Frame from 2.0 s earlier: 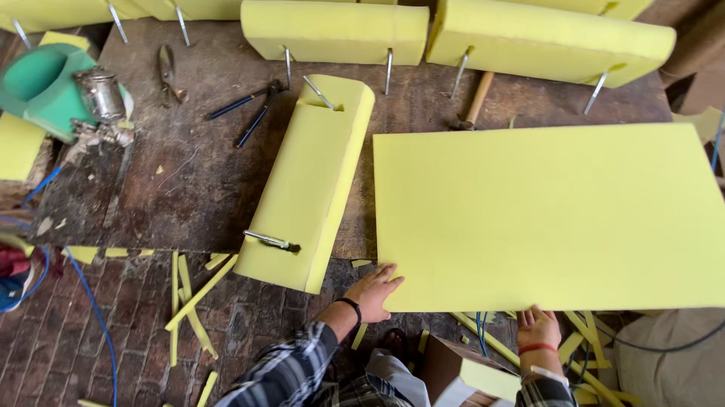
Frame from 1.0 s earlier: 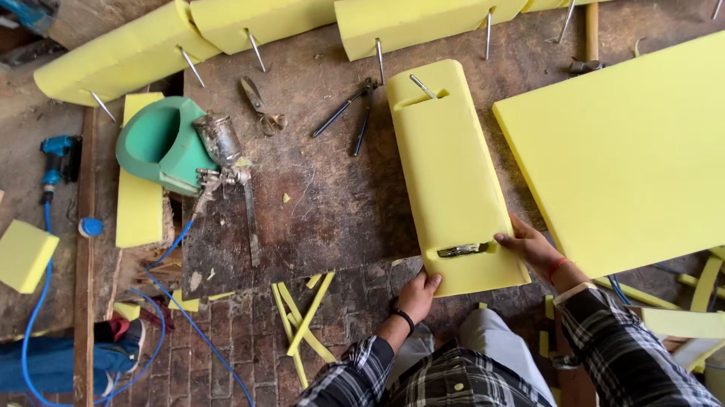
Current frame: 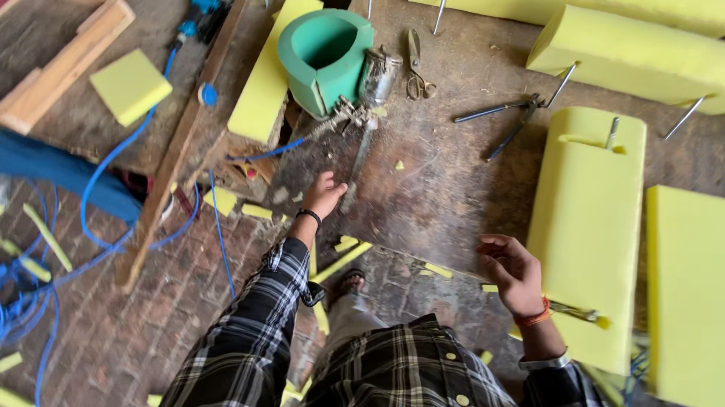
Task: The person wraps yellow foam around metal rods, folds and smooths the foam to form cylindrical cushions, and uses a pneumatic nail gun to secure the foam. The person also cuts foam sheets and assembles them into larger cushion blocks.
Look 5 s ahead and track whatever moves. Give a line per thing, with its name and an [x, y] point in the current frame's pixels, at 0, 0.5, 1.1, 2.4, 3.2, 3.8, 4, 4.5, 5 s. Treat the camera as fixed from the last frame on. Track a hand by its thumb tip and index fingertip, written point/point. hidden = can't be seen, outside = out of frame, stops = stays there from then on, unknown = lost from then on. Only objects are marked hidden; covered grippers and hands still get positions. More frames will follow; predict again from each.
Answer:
metal glue spray gun with canister: [372, 93] [379, 114] [530, 267] outside outside outside outside outside outside
blue air hose of the spray gun: [263, 155] [263, 155] [263, 233] outside [399, 401] [388, 400] [382, 401] [369, 401] [371, 397]
left hand: [348, 182]/[331, 169] [356, 159]/[351, 154] [427, 293]/[437, 274] outside outside outside outside/[395, 405] outside/[371, 396] outside/[368, 392]
right hand: [486, 259]/[483, 240] [399, 272]/[404, 261] [423, 263]/[479, 266] outside outside outside outside outside outside

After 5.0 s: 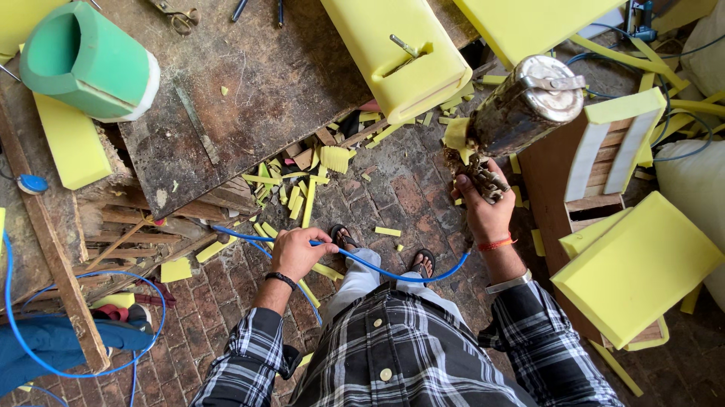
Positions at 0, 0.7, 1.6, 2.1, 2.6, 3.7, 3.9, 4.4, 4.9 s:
metal glue spray gun with canister: [507, 122] [532, 126] [545, 127] [576, 127] [567, 128] [251, 84] [185, 108] [160, 106] [167, 115]
blue air hose of the spray gun: [379, 271] [388, 271] [403, 272] [403, 266] [409, 271] [181, 243] [158, 254] [130, 260] [140, 260]
left hand: [339, 249]/[327, 245] [354, 251]/[344, 246] [364, 242]/[355, 236] [369, 244]/[358, 239] [377, 248]/[367, 241] [282, 170]/[278, 158] [224, 164]/[222, 157] [206, 166]/[206, 153] [210, 172]/[197, 166]
right hand: [461, 176]/[470, 159] [484, 178]/[496, 161] [491, 182]/[502, 160] [513, 174]/[526, 156] [510, 183]/[520, 163] [250, 167]/[263, 111] [229, 167]/[229, 142] [263, 151]/[273, 140] [276, 137]/[286, 125]

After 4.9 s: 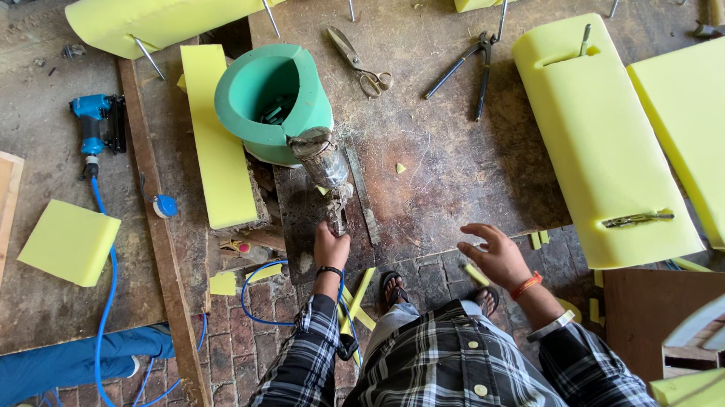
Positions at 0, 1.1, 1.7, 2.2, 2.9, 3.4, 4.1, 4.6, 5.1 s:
yellow foam cushion block with two metal rods: [604, 141] [575, 149] outside outside outside outside [703, 81] [709, 83] [704, 89]
large yellow foam sheet: [689, 130] [689, 130] [689, 130] outside [689, 133] outside stops
blue air hose of the spray gun: [252, 317] [309, 324] stops
left hand: [342, 236]/[327, 224] [465, 235]/[464, 226] [551, 213]/[544, 201] [702, 208]/[675, 213] [515, 186]/[506, 189] [621, 149]/[566, 88] [635, 170]/[595, 105] [634, 168]/[596, 98] [627, 176]/[589, 106]
right hand: [457, 245]/[460, 230] [593, 127]/[592, 126] outside outside outside outside [720, 155]/outside outside [723, 156]/outside

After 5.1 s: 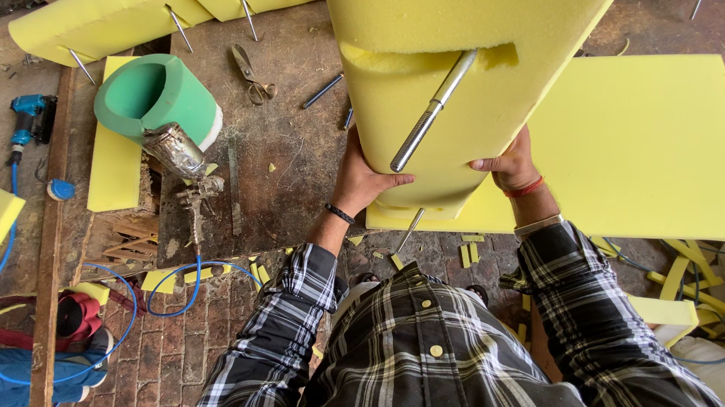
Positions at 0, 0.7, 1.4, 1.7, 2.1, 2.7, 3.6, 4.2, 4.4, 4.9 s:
yellow foam cushion block with two metal rods: [445, 104] [444, 122] [438, 111] [440, 94] [468, 92] [482, 137] [482, 137] [455, 116] [448, 108] [410, 120]
long flat steel blade: [234, 187] [234, 187] [234, 187] [234, 187] [234, 187] [229, 184] [385, 207] [507, 244] [526, 232] [482, 208]
left hand: [413, 181]/[379, 118] [413, 194]/[395, 149] [417, 167]/[379, 127] [417, 157]/[382, 104] [420, 173]/[386, 112] [255, 221]/[244, 203] [353, 265]/[365, 260] [440, 225]/[425, 192] [444, 215]/[418, 192] [431, 201]/[379, 188]
right hand: [471, 163]/[481, 102] [465, 186]/[479, 134] [437, 177]/[479, 132] [441, 176]/[485, 117] [411, 229]/[454, 192] [388, 209]/[433, 173] [360, 269]/[375, 225] [490, 294]/[494, 287] [506, 286]/[515, 273] [474, 258]/[482, 235]

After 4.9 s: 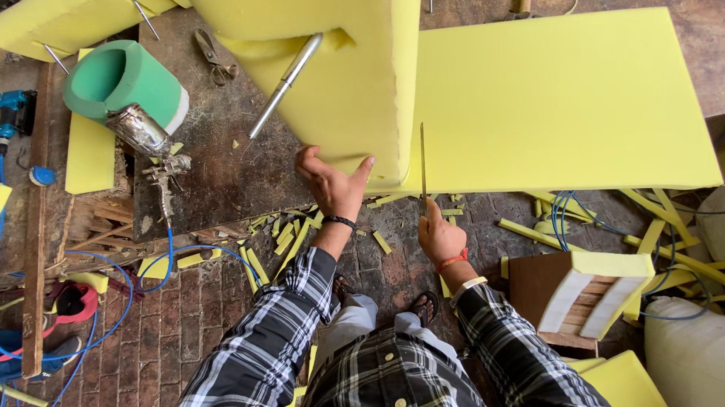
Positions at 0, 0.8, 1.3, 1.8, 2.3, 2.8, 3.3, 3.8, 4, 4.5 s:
yellow foam cushion block with two metal rods: [334, 79] [336, 77] [332, 69] [335, 72] [319, 86] [275, 85] [274, 94] [268, 109] stops
long flat steel blade: [424, 167] [421, 174] [422, 169] [424, 187] [479, 186] [394, 87] [343, 101] [327, 117] [329, 121] [351, 129]
left hand: [369, 160]/[316, 148] [370, 159]/[318, 146] [367, 159]/[318, 148] [365, 159]/[320, 148] [418, 181]/[347, 167] [404, 124]/[339, 143] [367, 112]/[328, 147] [364, 121]/[328, 152] [362, 121]/[326, 155] [362, 122]/[319, 163]
right hand: [422, 217]/[429, 195] [424, 223]/[428, 201] [426, 220]/[426, 197] [428, 230]/[427, 206] [495, 247]/[499, 225] [423, 100]/[411, 99] [383, 118]/[368, 113] [360, 132]/[343, 127] [372, 134]/[354, 131] [385, 135]/[367, 133]

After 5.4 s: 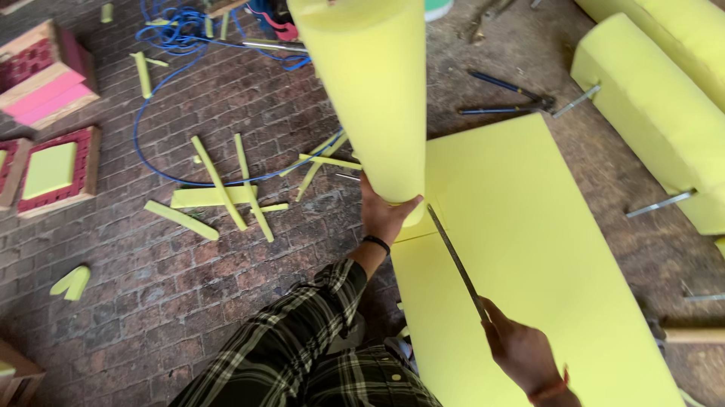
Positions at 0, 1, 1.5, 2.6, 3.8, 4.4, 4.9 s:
yellow foam cushion block with two metal rods: [379, 107] [251, 149] [265, 196] [321, 27] [330, 11] [333, 15] [323, 10]
long flat steel blade: [458, 263] [459, 207] [442, 196] [416, 162] stops
small rectangular yellow foam piece: [425, 220] [409, 175] [396, 188] outside outside outside outside
left hand: [420, 194]/[374, 162] [295, 164]/[291, 165] [270, 194]/[281, 204] [274, 30]/[318, 32] outside outside outside
right hand: [486, 323]/[484, 297] [447, 247]/[445, 248] [424, 227]/[447, 212] outside outside outside outside

